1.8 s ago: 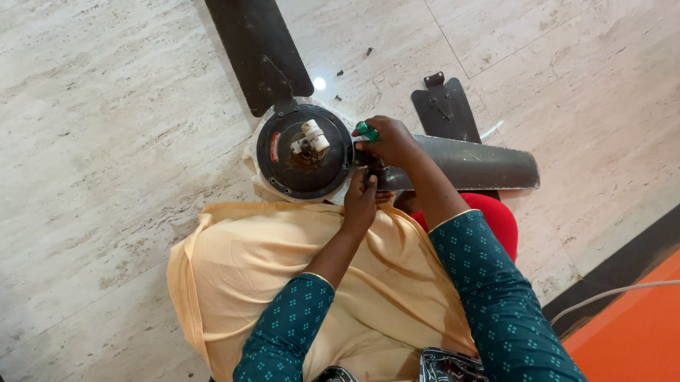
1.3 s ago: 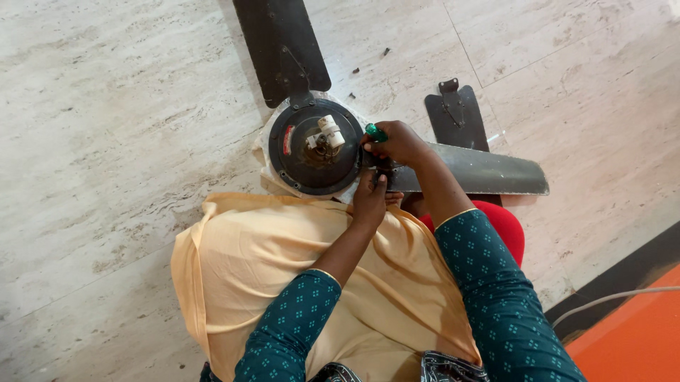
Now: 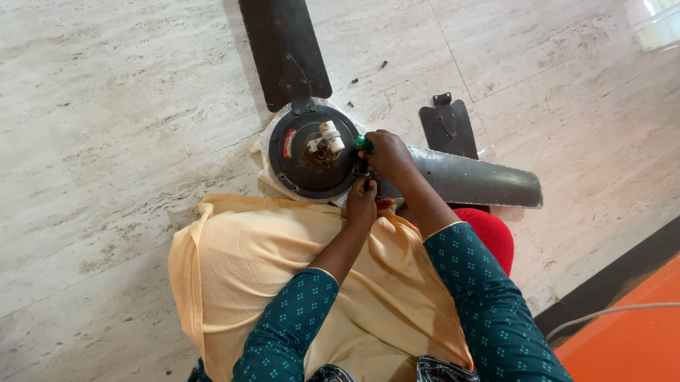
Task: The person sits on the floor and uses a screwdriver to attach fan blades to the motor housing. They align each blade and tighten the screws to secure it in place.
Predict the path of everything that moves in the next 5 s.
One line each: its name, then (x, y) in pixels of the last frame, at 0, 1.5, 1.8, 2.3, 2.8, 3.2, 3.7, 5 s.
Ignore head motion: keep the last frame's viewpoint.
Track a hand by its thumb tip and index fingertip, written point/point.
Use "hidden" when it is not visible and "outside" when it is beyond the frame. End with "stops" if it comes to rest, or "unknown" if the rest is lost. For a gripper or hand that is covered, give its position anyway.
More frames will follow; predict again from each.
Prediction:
green-handled screwdriver: (363, 144) (368, 142) (367, 140) (366, 145) (362, 144) (403, 113) (392, 133) (380, 133)
dark fan blade with worn edges: (457, 178) (471, 188) (477, 185) stops
right hand: (360, 153)/(367, 145) (359, 152)/(370, 146) (359, 148)/(370, 147) (365, 150)/(372, 144) (362, 148)/(369, 143) (395, 115)/(401, 112) (392, 139)/(396, 121) (372, 130)/(381, 124)

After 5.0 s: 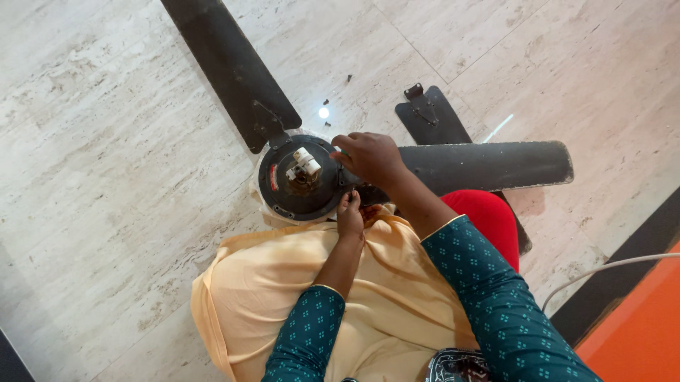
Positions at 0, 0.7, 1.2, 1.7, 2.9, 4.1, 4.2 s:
left hand: (354, 190)/(359, 191) (358, 198)/(356, 195) (347, 202)/(335, 201) (344, 177)/(332, 165) (340, 171)/(334, 155) stops
right hand: (331, 155)/(339, 146) (335, 157)/(343, 149) (324, 161)/(348, 152) (322, 161)/(348, 159) (327, 169)/(342, 155) (341, 170)/(332, 144) (343, 166)/(337, 155)

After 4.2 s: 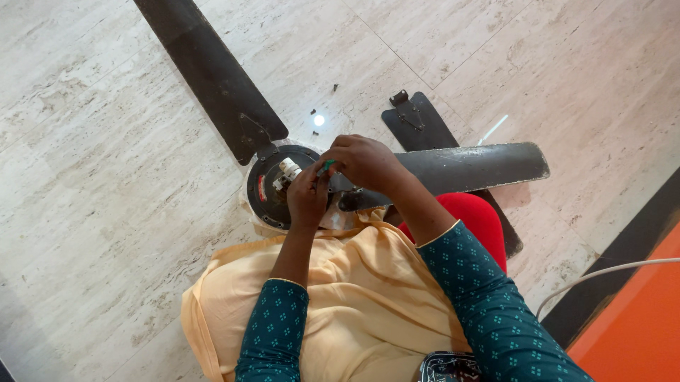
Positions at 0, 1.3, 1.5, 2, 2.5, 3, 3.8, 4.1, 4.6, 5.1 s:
green-handled screwdriver: (327, 166) (327, 162) (329, 160) (327, 160) (323, 163) hidden hidden (330, 183) (343, 184) (357, 186)
left hand: (327, 171)/(324, 160) (325, 171)/(322, 157) (328, 170)/(325, 155) (324, 172)/(322, 155) (328, 173)/(321, 156) (330, 176)/(323, 168) (260, 172)/(260, 162) (263, 169)/(262, 159) (266, 171)/(263, 161) (272, 170)/(269, 160)
right hand: (329, 168)/(323, 159) (324, 179)/(325, 151) (323, 167)/(334, 155) (320, 164)/(328, 155) (324, 169)/(322, 160) (311, 164)/(337, 157) (339, 178)/(343, 170) (335, 173)/(337, 169) (345, 180)/(349, 178) (331, 185)/(333, 183)

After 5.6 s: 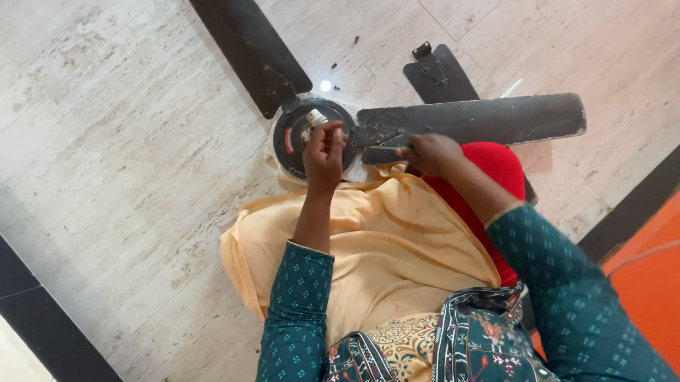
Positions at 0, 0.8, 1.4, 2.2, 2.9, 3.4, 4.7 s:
green-handled screwdriver: (405, 147) (537, 117) (429, 91) (342, 100) (376, 120) (360, 143) (354, 149)
left hand: (336, 132)/(338, 126) (273, 227)/(255, 218) (268, 191)/(259, 186) (286, 164)/(290, 164) (347, 198)/(342, 198) (300, 162)/(304, 168) (286, 148)/(284, 144)
right hand: (396, 152)/(413, 152) (521, 125)/(536, 126) (419, 107)/(443, 98) (346, 103)/(346, 102) (376, 133)/(374, 128) (366, 151)/(363, 144) (367, 153)/(361, 147)

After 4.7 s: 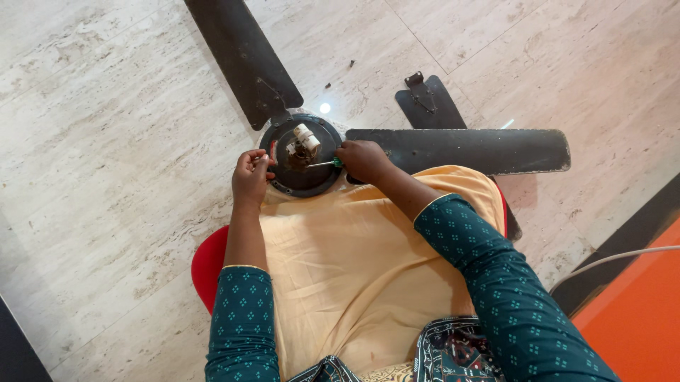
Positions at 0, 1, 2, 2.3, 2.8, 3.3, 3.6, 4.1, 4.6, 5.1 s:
right hand: (348, 167)/(342, 160) (350, 171)/(344, 163) (347, 169)/(343, 161) (342, 168)/(345, 161) (352, 169)/(343, 162) (346, 166)/(343, 162) (350, 171)/(345, 163) (349, 171)/(343, 163) (349, 168)/(342, 157) (352, 170)/(334, 144)

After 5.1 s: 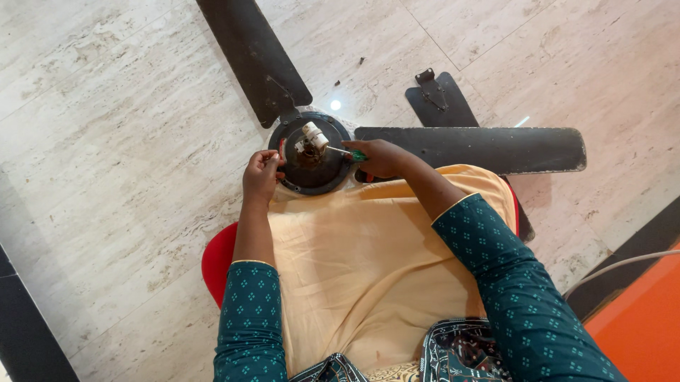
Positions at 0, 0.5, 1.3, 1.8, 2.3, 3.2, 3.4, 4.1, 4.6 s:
left hand: (276, 156)/(277, 154) (277, 155)/(278, 153) (277, 155)/(278, 154) (277, 156)/(279, 155) (278, 158)/(279, 157) (279, 160)/(281, 160) (279, 161)/(280, 160) (337, 172)/(334, 162) (362, 177)/(352, 152)
right hand: (361, 166)/(343, 141) (364, 166)/(347, 144) (360, 166)/(350, 148) (359, 166)/(350, 156) (370, 159)/(368, 147) (362, 165)/(369, 163) (364, 165)/(369, 162) (360, 161)/(364, 160) (324, 179)/(322, 148)

